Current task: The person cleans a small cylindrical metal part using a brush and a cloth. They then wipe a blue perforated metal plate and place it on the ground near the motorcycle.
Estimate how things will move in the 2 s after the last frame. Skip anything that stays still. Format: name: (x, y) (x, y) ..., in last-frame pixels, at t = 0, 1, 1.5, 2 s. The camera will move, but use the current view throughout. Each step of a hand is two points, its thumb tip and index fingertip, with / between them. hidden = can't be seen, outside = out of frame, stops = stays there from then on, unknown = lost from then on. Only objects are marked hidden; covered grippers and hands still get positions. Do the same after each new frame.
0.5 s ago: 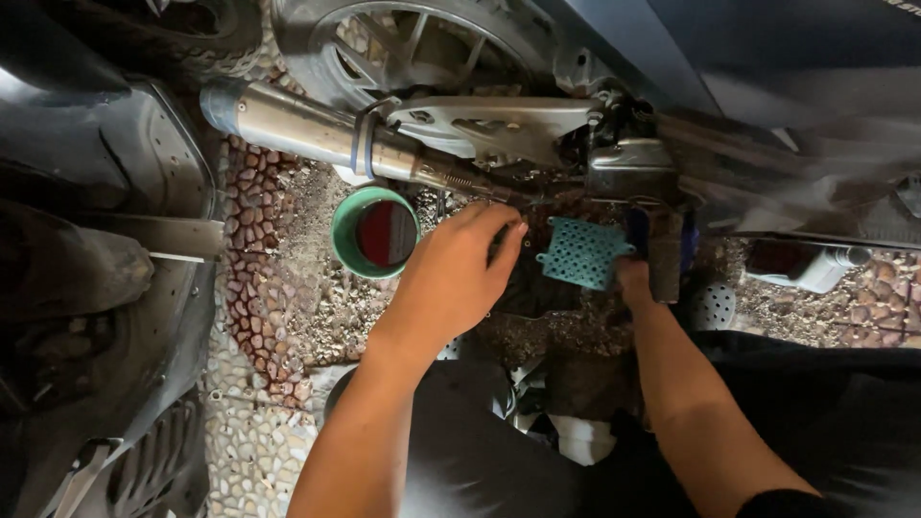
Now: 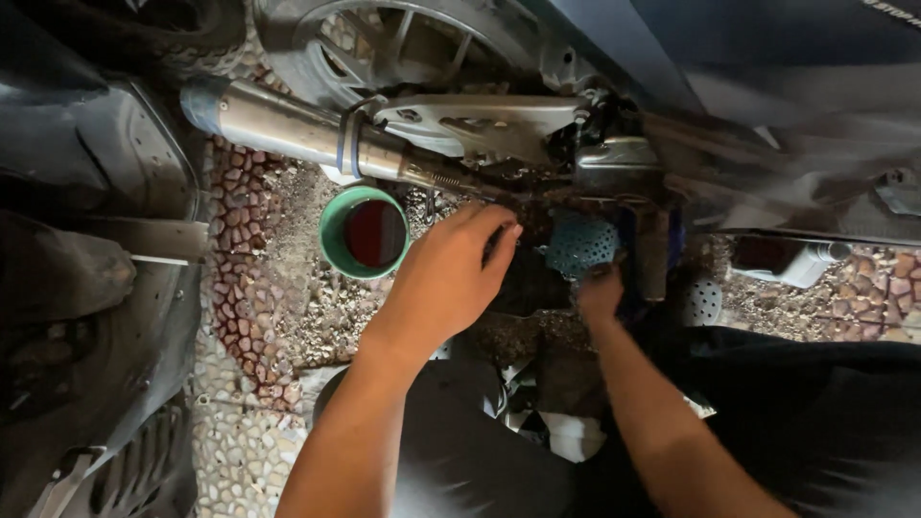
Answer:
blue perforated plate: (581, 245) (519, 254) (512, 254) (512, 254)
left hand: (514, 230)/(511, 219) (521, 233)/(516, 223) (521, 236)/(517, 228) (536, 265)/(531, 265)
right hand: (593, 263)/(597, 260) (542, 274)/(542, 290) (577, 275)/(589, 281) (591, 287)/(597, 262)

